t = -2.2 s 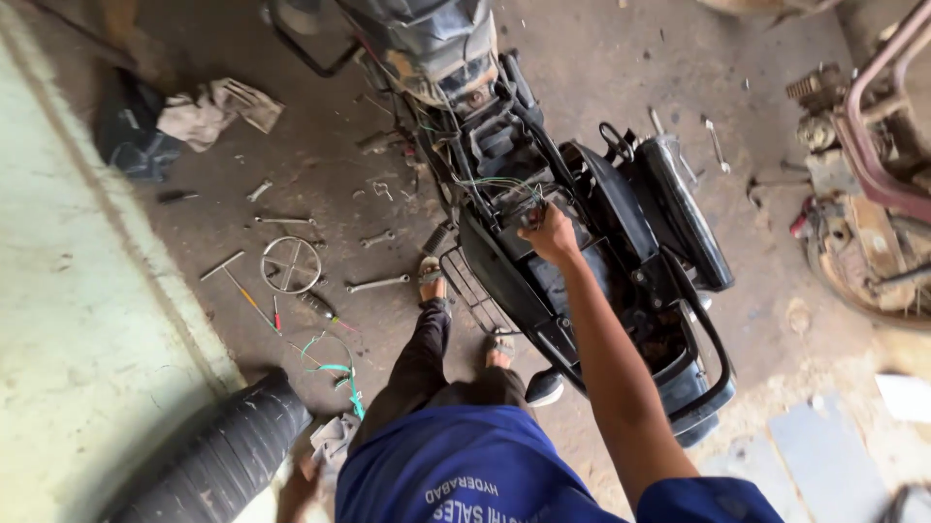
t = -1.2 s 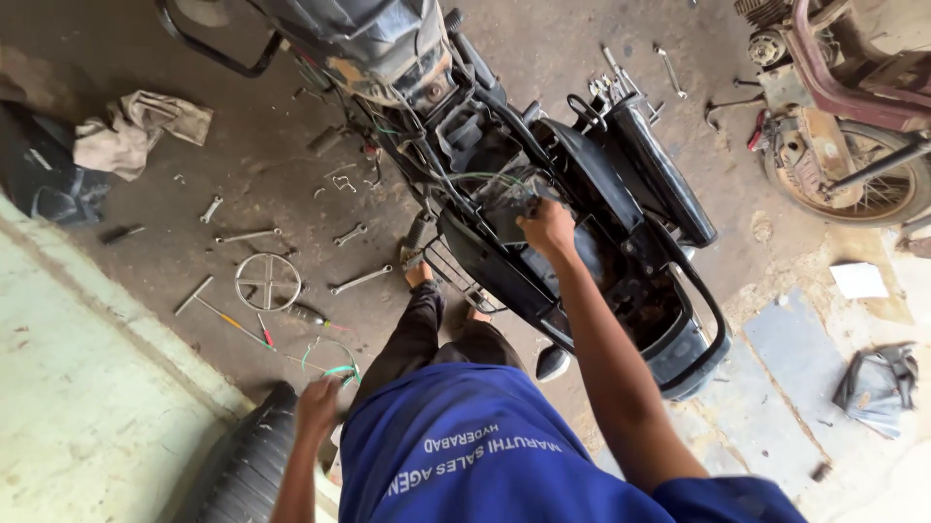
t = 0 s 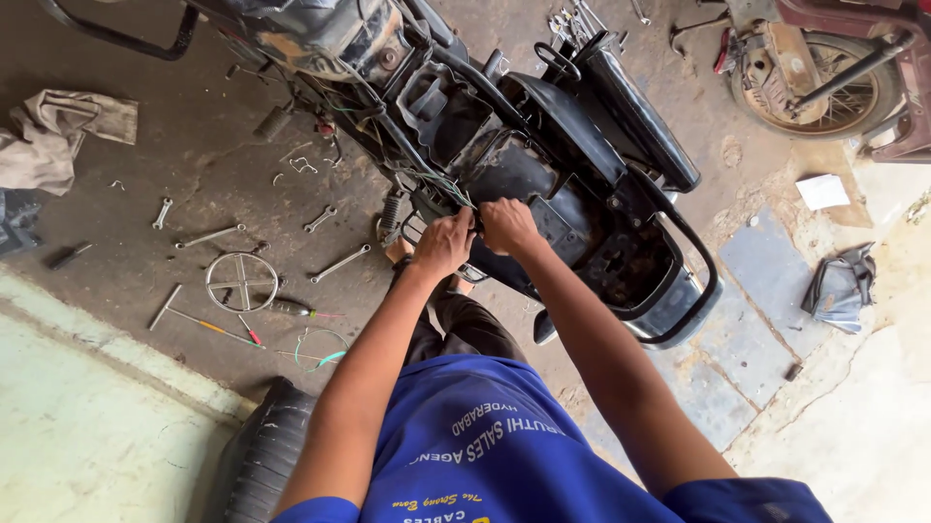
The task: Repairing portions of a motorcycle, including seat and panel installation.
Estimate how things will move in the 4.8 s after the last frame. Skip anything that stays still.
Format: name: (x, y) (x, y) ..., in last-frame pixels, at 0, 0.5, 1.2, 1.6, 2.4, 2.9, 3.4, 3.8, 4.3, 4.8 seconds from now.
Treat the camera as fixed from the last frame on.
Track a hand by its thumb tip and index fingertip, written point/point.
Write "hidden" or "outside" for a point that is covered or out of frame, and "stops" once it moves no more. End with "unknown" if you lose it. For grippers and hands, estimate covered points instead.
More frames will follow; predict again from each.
green wiring harness: (448, 189) (451, 192) (442, 177) (439, 175) (447, 174) (444, 173) (448, 169) (450, 171) (459, 174) (460, 176)
left hand: (473, 232)/(466, 219) (471, 233)/(467, 218) (423, 185)/(409, 171) (429, 175)/(412, 171) (438, 183)/(436, 172) (444, 173)/(441, 181) (437, 169)/(432, 161) (431, 172)/(438, 166) (433, 170)/(438, 168) (424, 162)/(429, 163)
right hand: (484, 236)/(489, 224) (476, 245)/(494, 226) (484, 210)/(481, 205) (473, 202)/(473, 198) (476, 200)/(471, 191) (464, 210)/(462, 188) (463, 198)/(467, 192) (464, 196)/(466, 193) (456, 204)/(458, 203) (432, 219)/(434, 212)

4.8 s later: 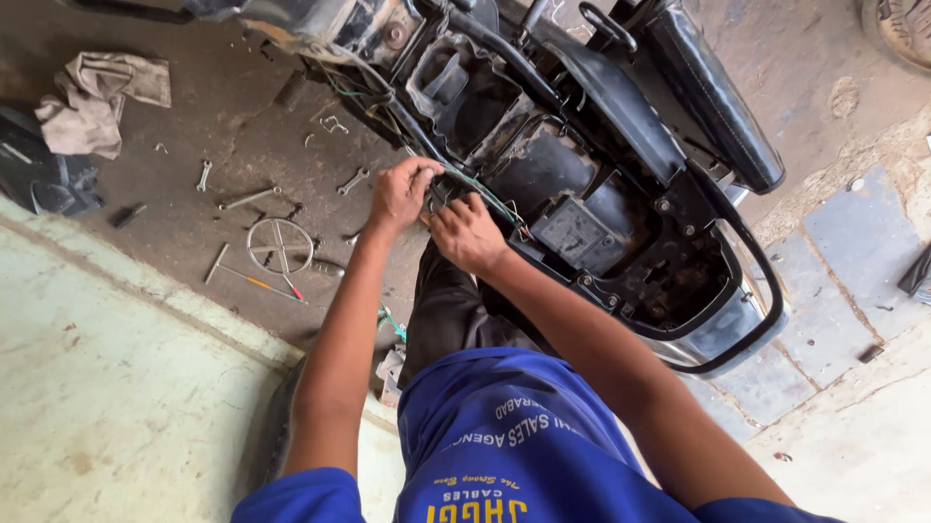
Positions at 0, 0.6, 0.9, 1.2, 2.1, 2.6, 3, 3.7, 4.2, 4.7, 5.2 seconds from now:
green wiring harness: (468, 183) (471, 186) (484, 192) (485, 196) (485, 190) (487, 192) (490, 193) (483, 182) (473, 182) stops
left hand: (428, 168)/(434, 167) (454, 184)/(460, 178) (472, 181)/(472, 176) (481, 179)/(477, 177) (475, 201)/(472, 194) (478, 200)/(474, 192) (472, 201)/(476, 192) (478, 196)/(474, 185) (471, 201)/(474, 193) (467, 194)/(447, 186) (468, 192)/(444, 183)
right hand: (436, 233)/(437, 226) (455, 232)/(462, 232) (474, 228)/(480, 232) (497, 216)/(494, 213) (492, 221)/(489, 217) (500, 218)/(495, 216) (503, 221)/(498, 218) (504, 220)/(508, 223) (506, 213)/(507, 208) (499, 215)/(497, 222) (499, 215)/(492, 211)

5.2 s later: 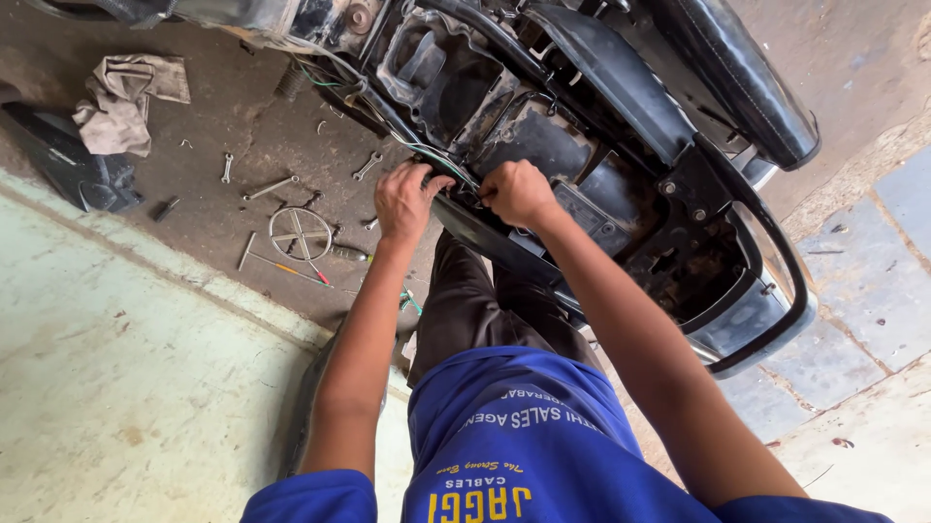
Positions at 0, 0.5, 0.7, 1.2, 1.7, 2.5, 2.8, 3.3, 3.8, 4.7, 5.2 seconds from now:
green wiring harness: (451, 166) (449, 160) (448, 163) (441, 154) (442, 158) (447, 144) (447, 158) (452, 162) (447, 155) stops
left hand: (450, 176)/(425, 167) (451, 173)/(431, 176) (447, 175)/(430, 171) (468, 172)/(442, 174) (467, 172)/(444, 180) (457, 190)/(440, 160) (430, 189)/(418, 167) (413, 160)/(425, 154) (432, 159)/(425, 154) (459, 197)/(446, 173) (454, 197)/(446, 174)
right hand: (486, 199)/(479, 194) (474, 204)/(485, 206) (473, 196)/(482, 199) (478, 187)/(479, 184) (475, 186)/(482, 179) (501, 188)/(492, 169) (483, 210)/(480, 187) (470, 205)/(476, 194) (473, 203)/(479, 196) (473, 173)/(475, 165) (481, 194)/(479, 188)

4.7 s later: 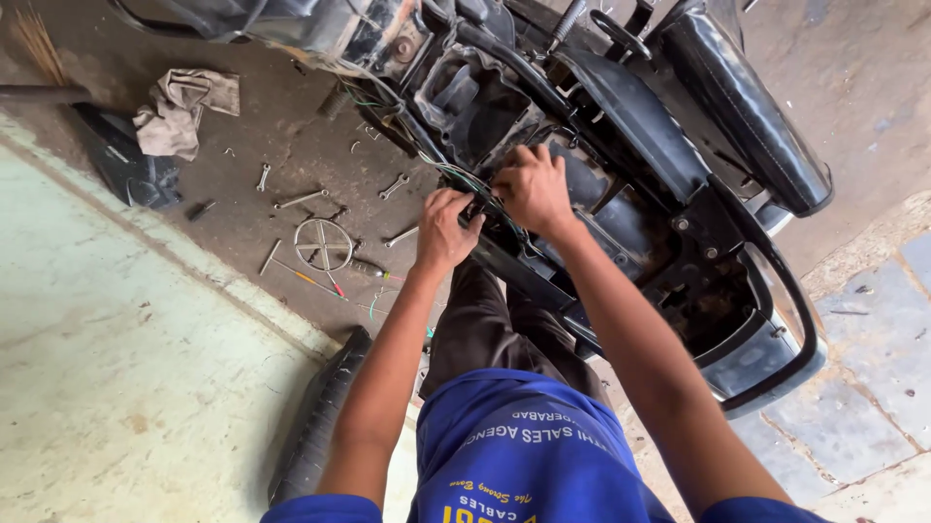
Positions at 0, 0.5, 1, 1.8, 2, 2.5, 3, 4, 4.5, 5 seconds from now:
right hand: (494, 196)/(497, 189) (499, 216)/(498, 211) (497, 204)/(497, 199) (515, 215)/(507, 201) (496, 220)/(497, 209) (492, 225)/(498, 218) (494, 226)/(500, 222) (496, 232)/(505, 209) (495, 227)/(498, 214) (484, 224)/(491, 226)

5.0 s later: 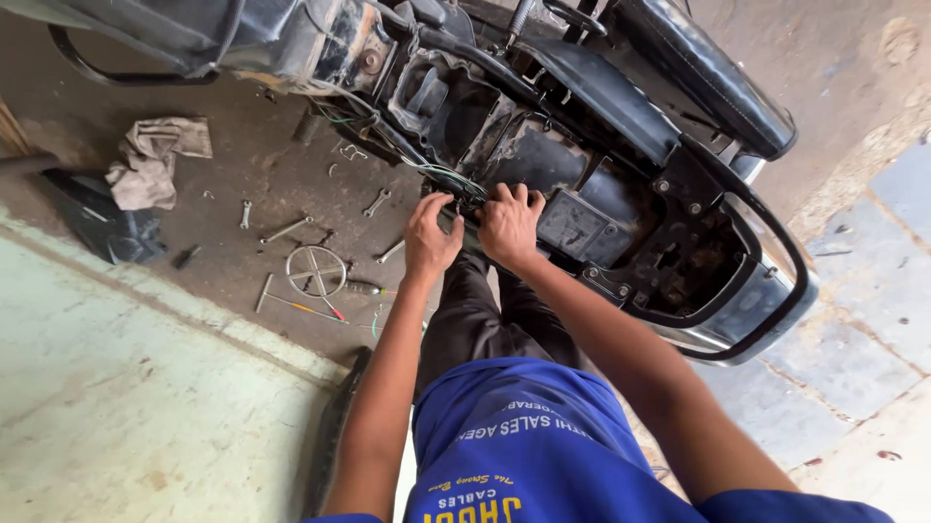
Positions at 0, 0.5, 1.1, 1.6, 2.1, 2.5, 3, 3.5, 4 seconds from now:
left hand: (458, 215)/(448, 196) (459, 213)/(449, 190) (469, 199)/(455, 189) (467, 210)/(456, 194) (468, 212)/(445, 196) (464, 212)/(447, 199) (458, 200)/(449, 196) (421, 169)/(438, 169) (428, 236)/(458, 248)
right hand: (480, 214)/(486, 215) (476, 210)/(488, 216) (477, 217)/(483, 216) (481, 207)/(492, 210) (488, 203)/(503, 210) (486, 207)/(497, 212) (520, 200)/(530, 205) (592, 297)/(592, 298) (547, 308)/(554, 261)

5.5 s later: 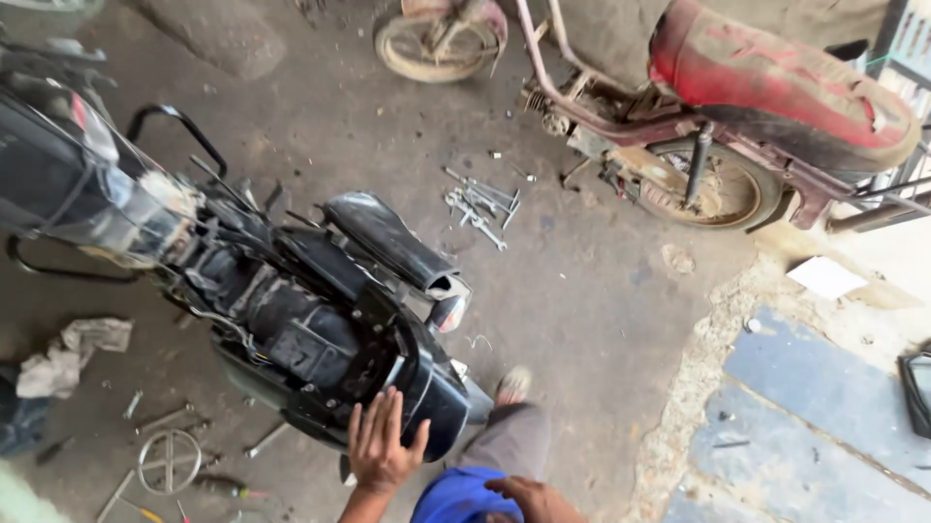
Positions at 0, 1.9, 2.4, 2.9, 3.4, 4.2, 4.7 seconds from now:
motorcycle handlebar with gauges: (44, 65) (44, 65) outside outside outside outside outside
right hand: (499, 508)/(502, 474) (190, 60)/(199, 71) (76, 80)/(75, 72) outside unknown

